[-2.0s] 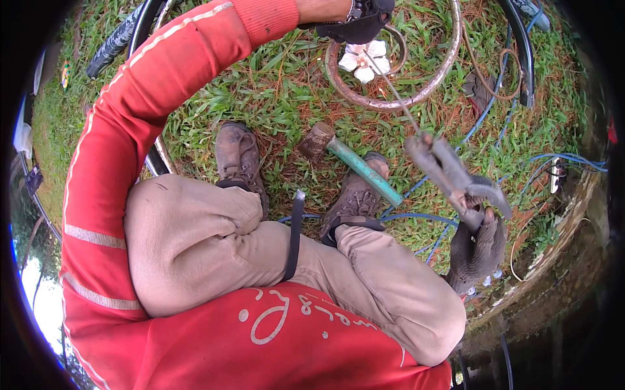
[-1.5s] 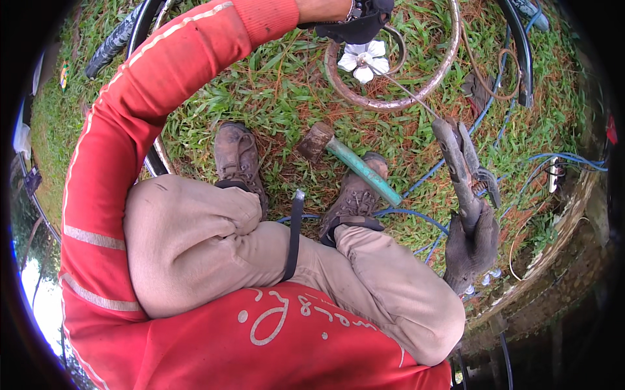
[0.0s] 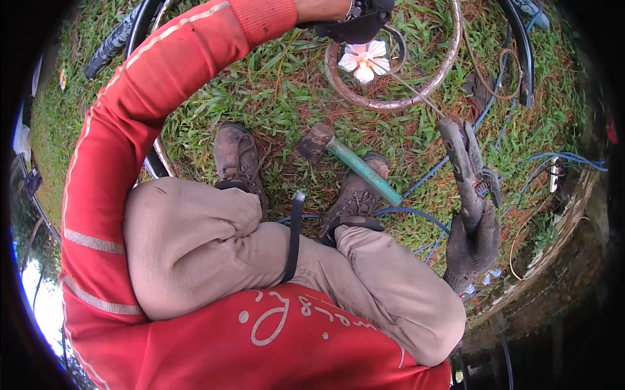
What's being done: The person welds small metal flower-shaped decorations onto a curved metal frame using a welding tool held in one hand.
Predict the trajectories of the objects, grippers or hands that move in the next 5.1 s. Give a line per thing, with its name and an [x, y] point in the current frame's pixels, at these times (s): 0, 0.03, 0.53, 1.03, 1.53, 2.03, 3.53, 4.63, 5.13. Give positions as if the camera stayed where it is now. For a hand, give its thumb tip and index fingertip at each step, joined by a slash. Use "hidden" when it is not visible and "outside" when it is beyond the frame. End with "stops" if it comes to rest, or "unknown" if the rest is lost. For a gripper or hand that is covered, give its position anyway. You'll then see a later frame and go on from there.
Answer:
welding electrode holder with rod: [465, 171] [465, 171] [464, 169] [470, 169] [480, 180] [462, 188] [445, 180] [440, 174] [433, 174]
left hand: [357, 24]/[349, 18] [357, 23]/[350, 18] [357, 26]/[349, 21] [353, 27]/[349, 21] [355, 27]/[354, 24] [345, 35]/[357, 16] [254, 129]/[245, 136] [254, 158]/[239, 165] [252, 159]/[237, 164]
right hand: [461, 215]/[488, 201] [461, 215]/[488, 201] [460, 214]/[487, 198] [461, 215]/[488, 199] [459, 219]/[485, 209] [445, 224]/[471, 216] [436, 218]/[461, 209] [432, 217]/[455, 203] [420, 220]/[435, 202]

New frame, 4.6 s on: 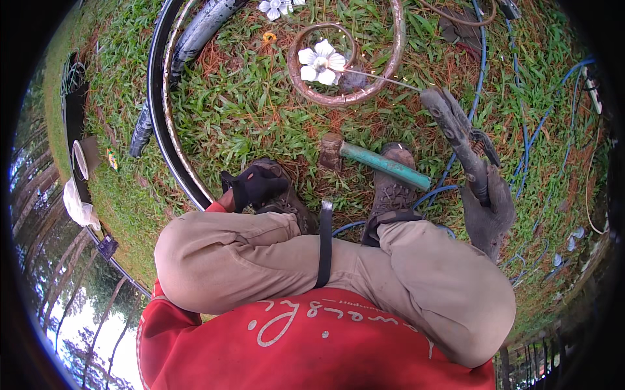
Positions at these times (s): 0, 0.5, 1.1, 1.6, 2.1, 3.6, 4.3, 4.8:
right hand: [469, 189]/[487, 165] [458, 197]/[470, 172] [469, 184]/[484, 170] [462, 181]/[480, 165] [462, 181]/[479, 162] [460, 179]/[479, 161] [468, 177]/[485, 163] [463, 179]/[480, 161]

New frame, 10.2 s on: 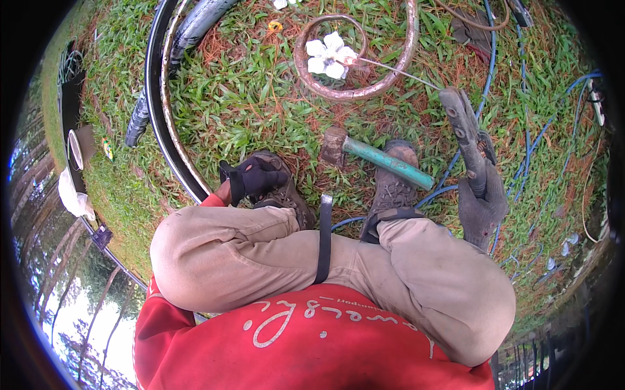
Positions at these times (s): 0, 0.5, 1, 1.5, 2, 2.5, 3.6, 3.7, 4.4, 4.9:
welding electrode holder with rod: [468, 138] [466, 138] [466, 139] [506, 139] [512, 169] [516, 170] stops
hammer with green handle: [375, 156] [375, 156] [375, 156] [375, 156] [375, 156] [375, 156] [375, 156] [375, 156] [369, 156] [360, 156]
silver metal leaf: hidden hidden hidden hidden [166, 7] [166, 7] [166, 7] [166, 5] [178, 1] [157, 5]
left hand: [285, 178]/[275, 186] [280, 179]/[276, 185] [287, 181]/[276, 187] [279, 183]/[279, 183] [281, 178]/[281, 179] [281, 170]/[280, 172] [151, 17]/[138, 19] [162, 14]/[149, 14] [175, 15]/[169, 17] [143, 18]/[142, 22]
right hand: [465, 179]/[485, 161] [465, 178]/[484, 162] [464, 180]/[484, 163] [472, 174]/[482, 165] [494, 174]/[495, 170] [503, 186]/[501, 187] [506, 159]/[512, 158] [491, 152]/[498, 150] [409, 166]/[415, 160] [391, 182]/[404, 168]

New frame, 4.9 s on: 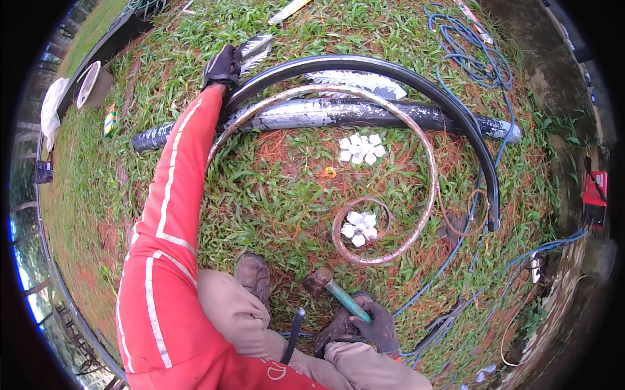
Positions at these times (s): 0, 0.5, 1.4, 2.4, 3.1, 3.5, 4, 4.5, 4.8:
hammer with green handle: [340, 294] [375, 305] [494, 288] stops
silver metal leaf: [254, 49] [221, 5] [448, 258] [472, 219] [548, 189] [531, 175] [415, 185] [414, 178] [414, 177]
silver metal leaf: hidden hidden [457, 265] [480, 227] [557, 189] [546, 174] [445, 171] [437, 186] [435, 185]
left hand: [239, 52]/[234, 53] [214, 37]/[215, 28] [444, 271]/[441, 266] [479, 247]/[476, 233] [560, 204]/[559, 188] [546, 187]/[540, 167] [430, 191]/[427, 196] [429, 187]/[425, 190] [430, 188]/[425, 186]
right hand: [352, 317]/[364, 309] [374, 328]/[383, 320] [451, 278]/[456, 269] [476, 234]/[485, 208] [547, 208]/[557, 183] [543, 190]/[542, 172] [448, 192]/[442, 184] [443, 207]/[431, 191] [439, 203]/[430, 187]

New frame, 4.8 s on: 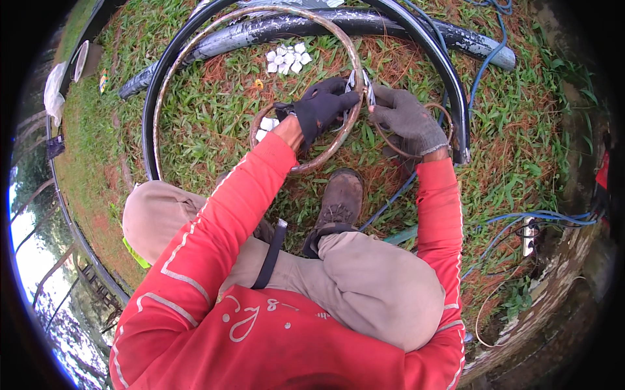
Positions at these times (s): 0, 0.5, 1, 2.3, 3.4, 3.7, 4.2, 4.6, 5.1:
silver metal leaf: [369, 93] [368, 90] [366, 85] [365, 81] [366, 82] [366, 80] [366, 84] [358, 82] [360, 83]
left hand: [359, 95]/[360, 95] [358, 94]/[357, 91] [357, 86]/[359, 89] [374, 99]/[357, 100] [376, 96]/[348, 87] [374, 95]/[349, 87] [379, 100]/[350, 88] [370, 97]/[340, 87] [373, 97]/[345, 87]
right hand: [372, 112]/[366, 96] [374, 106]/[369, 99] [373, 101]/[367, 95] [377, 90]/[374, 83] [375, 90]/[374, 86] [374, 92]/[378, 85] [483, 159]/[493, 149] [454, 281]/[455, 287] [390, 274]/[403, 279]

